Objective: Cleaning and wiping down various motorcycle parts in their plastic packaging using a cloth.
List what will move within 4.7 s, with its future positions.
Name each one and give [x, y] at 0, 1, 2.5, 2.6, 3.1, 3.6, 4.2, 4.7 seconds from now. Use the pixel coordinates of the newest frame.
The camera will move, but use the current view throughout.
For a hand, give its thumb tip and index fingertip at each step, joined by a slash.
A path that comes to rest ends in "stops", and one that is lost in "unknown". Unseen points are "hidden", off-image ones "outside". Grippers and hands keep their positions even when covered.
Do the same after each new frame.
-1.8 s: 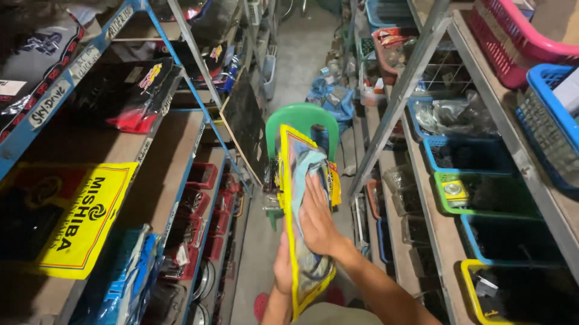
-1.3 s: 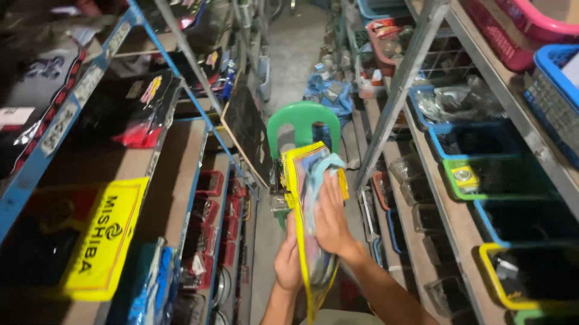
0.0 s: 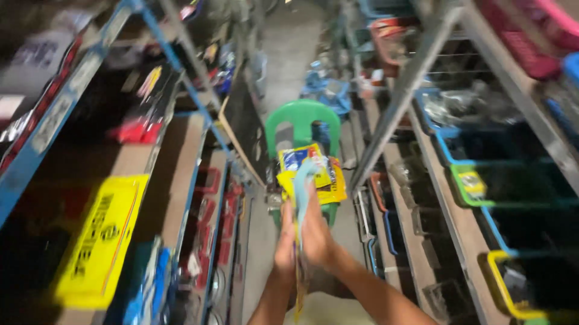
yellow Mishiba cable packet: [298, 235] [300, 234] [331, 229] [327, 234] [267, 216] [277, 238] [314, 225] [301, 215]
light blue cloth: [306, 182] [313, 180] [327, 183] [325, 189] [266, 204] [273, 178] [317, 160] [300, 143]
left hand: [290, 233]/[293, 199] [296, 234]/[304, 200] [333, 247]/[324, 200] [323, 246]/[315, 201] [252, 235]/[252, 198] [265, 265]/[273, 217] [307, 267]/[310, 213] [291, 230]/[299, 220]
right hand: [302, 220]/[306, 191] [295, 208]/[315, 170] [320, 237]/[316, 213] [324, 221]/[317, 203] [267, 250]/[264, 218] [272, 192]/[262, 180] [328, 159]/[334, 169] [306, 167]/[308, 138]

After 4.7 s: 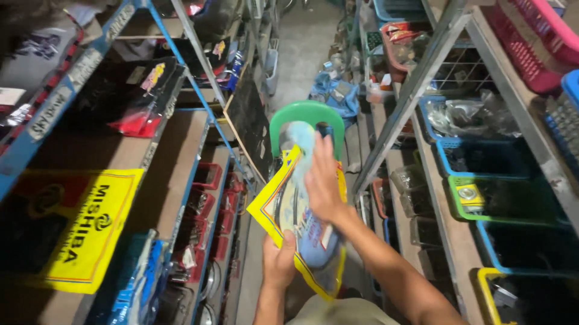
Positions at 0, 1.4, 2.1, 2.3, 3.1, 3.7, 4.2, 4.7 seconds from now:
yellow Mishiba cable packet: [300, 219] [325, 227] [327, 210] [296, 205] [324, 179] [285, 177] [279, 182] [284, 190]
light blue cloth: [302, 149] [310, 218] [301, 197] [312, 144] [413, 162] [387, 151] [243, 213] [254, 225]
left hand: [290, 234]/[299, 224] [305, 243]/[311, 225] [294, 241]/[296, 218] [278, 240]/[281, 219] [316, 258]/[294, 208] [260, 226]/[259, 206] [235, 235]/[250, 226] [244, 220]/[267, 211]
right hand: [307, 173]/[310, 144] [312, 209]/[326, 213] [316, 186]/[321, 194] [318, 159]/[329, 128] [391, 173]/[397, 158] [390, 161]/[382, 158] [253, 240]/[245, 211] [259, 245]/[258, 213]

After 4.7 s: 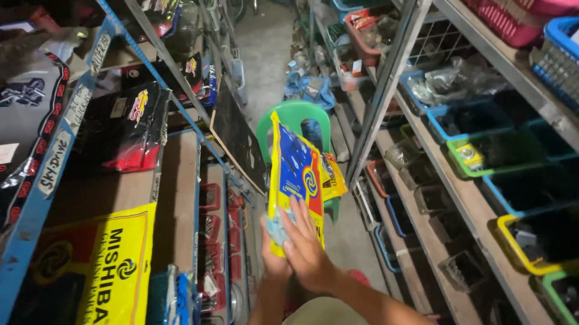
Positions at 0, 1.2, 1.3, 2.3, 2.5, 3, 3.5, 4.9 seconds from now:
yellow Mishiba cable packet: [297, 185] [312, 188] [299, 189] [315, 196] [323, 194] [331, 222] [311, 226] [319, 230]
light blue cloth: [279, 226] [310, 219] [299, 229] [323, 197] [328, 199] [324, 192] [308, 189] [312, 208]
left hand: [263, 224]/[284, 209] [285, 225]/[283, 193] [271, 221]/[282, 198] [302, 214]/[304, 186] [317, 210]/[310, 181] [322, 222]/[313, 189] [295, 225]/[302, 200] [291, 236]/[305, 216]
right hand: [288, 244]/[279, 213] [313, 236]/[300, 215] [298, 261]/[284, 234] [324, 227]/[319, 199] [335, 224]/[328, 191] [328, 200]/[324, 169] [305, 200]/[306, 168] [316, 221]/[306, 192]

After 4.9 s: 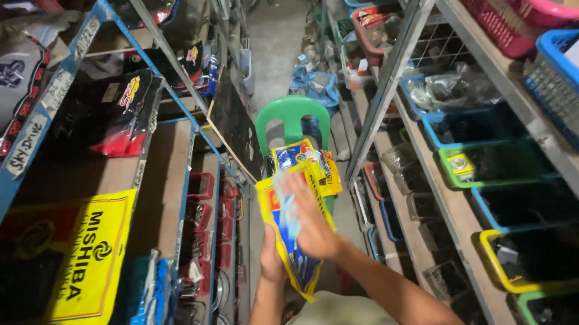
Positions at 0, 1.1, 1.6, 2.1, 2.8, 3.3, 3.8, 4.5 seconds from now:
yellow Mishiba cable packet: [297, 226] [309, 217] [309, 208] [289, 228] [300, 216] [307, 206] [288, 214] [291, 219]
light blue cloth: [288, 203] [324, 189] [356, 168] [255, 259] [300, 207] [309, 206] [275, 221] [291, 196]
left hand: [268, 229]/[285, 211] [289, 244]/[293, 217] [287, 239]/[275, 212] [235, 238]/[262, 233] [285, 234]/[299, 202] [288, 218]/[298, 199] [250, 222]/[269, 205] [289, 225]/[278, 191]
right hand: [290, 216]/[283, 186] [328, 195]/[317, 183] [357, 176]/[362, 147] [260, 282]/[246, 253] [298, 205]/[302, 172] [302, 206]/[307, 169] [273, 232]/[271, 202] [289, 231]/[290, 194]

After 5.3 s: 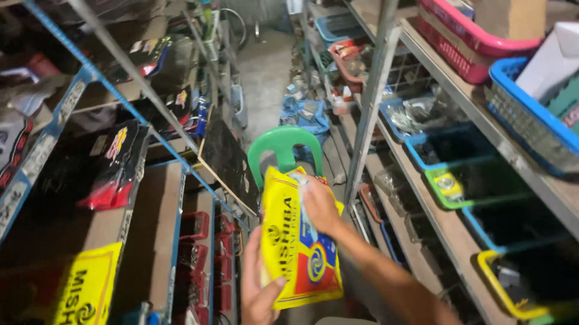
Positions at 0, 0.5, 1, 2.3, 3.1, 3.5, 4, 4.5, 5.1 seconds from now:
yellow Mishiba cable packet: [300, 239] [269, 230] [270, 223] [264, 234] [276, 288] [299, 240] [308, 215] [296, 249] [263, 275]
light blue cloth: [305, 194] [299, 243] [304, 265] [249, 265] [287, 289] [304, 215] [303, 195] [289, 226] [252, 323]
left hand: [284, 286]/[263, 231] [222, 262]/[224, 236] [258, 249]/[257, 229] [266, 288]/[254, 276] outside/[266, 267] [284, 269]/[295, 224] [296, 243]/[287, 202] [275, 285]/[265, 227] [238, 300]/[258, 277]
right hand: [305, 192]/[297, 177] [287, 245]/[301, 238] [308, 263]/[301, 258] [256, 280]/[240, 254] [282, 279]/[279, 248] [301, 226]/[296, 193] [302, 205]/[295, 178] [290, 234]/[282, 204] [252, 320]/[246, 284]

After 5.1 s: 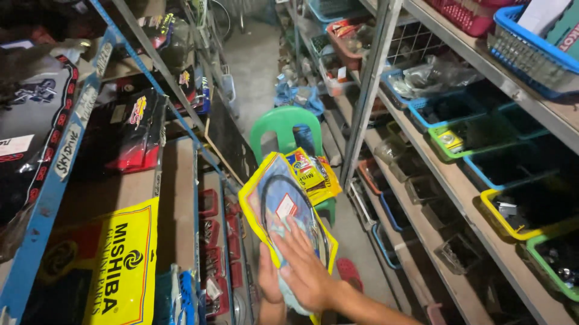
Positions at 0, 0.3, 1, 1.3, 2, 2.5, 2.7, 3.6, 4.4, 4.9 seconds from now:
yellow Mishiba cable packet: [288, 226] [293, 218] [326, 149] [302, 152] [314, 210] [310, 206] [303, 200] [323, 167] [310, 174] [299, 187]
light blue cloth: [285, 262] [291, 200] [309, 131] [309, 159] [309, 183] [291, 212] [313, 205] [371, 159] [317, 175] [326, 198]
left hand: [264, 250]/[282, 228] [263, 235]/[284, 212] [322, 169]/[301, 148] [288, 186]/[288, 168] [290, 218]/[302, 192] [293, 236]/[278, 194] [300, 236]/[282, 190] [304, 193]/[301, 177] [295, 197]/[312, 181] [276, 207]/[302, 188]
right hand: [285, 259]/[276, 226] [294, 218]/[289, 187] [303, 144]/[303, 127] [307, 161]/[297, 138] [309, 177]/[301, 154] [289, 238]/[283, 202] [309, 218]/[307, 189] [363, 146]/[358, 149] [317, 198]/[315, 189] [328, 217]/[315, 194]

